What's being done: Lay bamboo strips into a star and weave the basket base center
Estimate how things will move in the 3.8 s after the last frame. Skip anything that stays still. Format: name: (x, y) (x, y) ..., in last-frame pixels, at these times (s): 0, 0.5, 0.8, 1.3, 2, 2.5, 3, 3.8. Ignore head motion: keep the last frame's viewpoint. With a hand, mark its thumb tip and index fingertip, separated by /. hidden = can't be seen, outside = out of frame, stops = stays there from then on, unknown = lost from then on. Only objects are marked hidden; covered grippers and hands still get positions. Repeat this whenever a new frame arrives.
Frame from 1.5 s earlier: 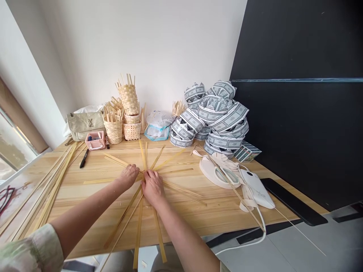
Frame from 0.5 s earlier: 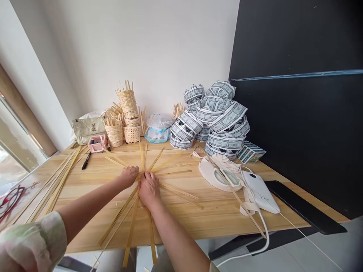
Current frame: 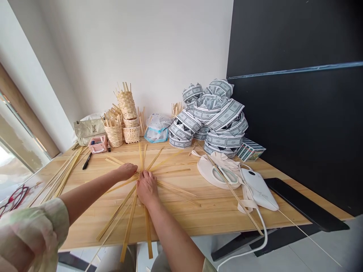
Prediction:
long thin bamboo weaving strip: (116, 224) (117, 222) (116, 223) (119, 223) (120, 221) (117, 223) (120, 213) (119, 213)
left hand: (134, 173)/(134, 175) (138, 175)/(137, 180) (138, 177)/(138, 180) (139, 179)/(139, 182) (136, 179)/(138, 179) (131, 176)/(138, 175) (130, 183)/(137, 179) (132, 169)/(138, 170)
right hand: (138, 180)/(139, 174) (139, 180)/(138, 175) (140, 179)/(138, 176) (142, 180)/(139, 176) (148, 178)/(143, 171) (153, 198)/(147, 197) (148, 208)/(139, 205) (144, 207)/(138, 196)

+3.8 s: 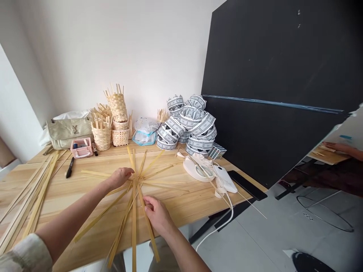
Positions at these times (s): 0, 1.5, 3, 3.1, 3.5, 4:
black smartphone: (246, 184) (246, 184) (262, 175) (256, 171) (160, 190) (118, 209)
flat bamboo strip: (134, 206) (139, 196) (154, 195) stops
long thin bamboo weaving strip: (124, 219) (135, 206) (156, 199) stops
left hand: (129, 173)/(133, 173) (128, 193)/(133, 181) unknown
right hand: (149, 208)/(140, 198) (135, 196)/(139, 182) (267, 178)/(270, 178) (259, 178)/(266, 174) (172, 213)/(173, 179) (130, 229)/(134, 191)

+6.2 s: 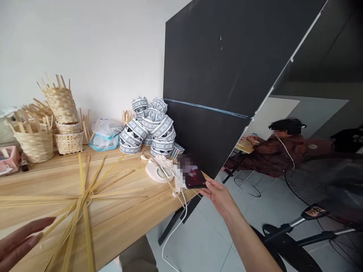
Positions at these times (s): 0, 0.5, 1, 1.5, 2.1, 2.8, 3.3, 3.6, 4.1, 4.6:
black smartphone: (192, 172) (180, 173) (167, 174) (47, 233) (43, 243) (30, 241) (37, 237) (37, 236) stops

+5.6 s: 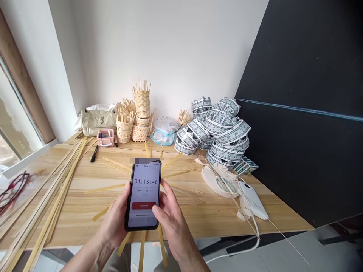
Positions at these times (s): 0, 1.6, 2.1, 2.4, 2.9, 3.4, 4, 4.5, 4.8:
black smartphone: (144, 195) (233, 177) (234, 182) stops
flat bamboo strip: (143, 239) (143, 239) (143, 239) (143, 239) (143, 239) (146, 202) stops
long thin bamboo weaving strip: hidden (151, 200) (151, 200) (151, 200) (151, 200) (135, 213) (134, 211) stops
right hand: (155, 203)/(160, 179) (248, 189)/(248, 187) (251, 191)/(252, 189) (245, 189)/(241, 186) (163, 198)/(157, 196) (156, 178)/(157, 178) (158, 177)/(157, 177) stops

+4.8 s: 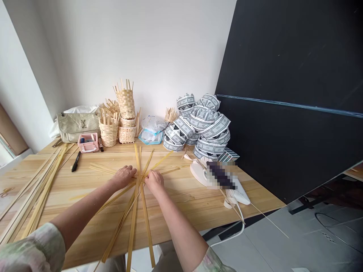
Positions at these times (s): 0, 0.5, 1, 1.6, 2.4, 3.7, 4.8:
long thin bamboo weaving strip: (123, 219) (140, 194) (154, 175) (283, 159) (263, 175) (210, 171) hidden
short bamboo piece: hidden hidden hidden outside outside hidden (196, 204)
left hand: (129, 175)/(133, 176) (142, 188)/(146, 180) stops

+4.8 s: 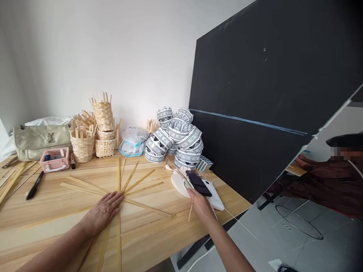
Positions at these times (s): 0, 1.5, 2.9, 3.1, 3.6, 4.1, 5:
flat bamboo strip: (108, 230) (108, 230) (128, 213) (100, 210) outside hidden hidden
left hand: (119, 208)/(125, 196) (113, 209)/(119, 198) (112, 206)/(117, 196) (100, 198)/(106, 190) outside unknown

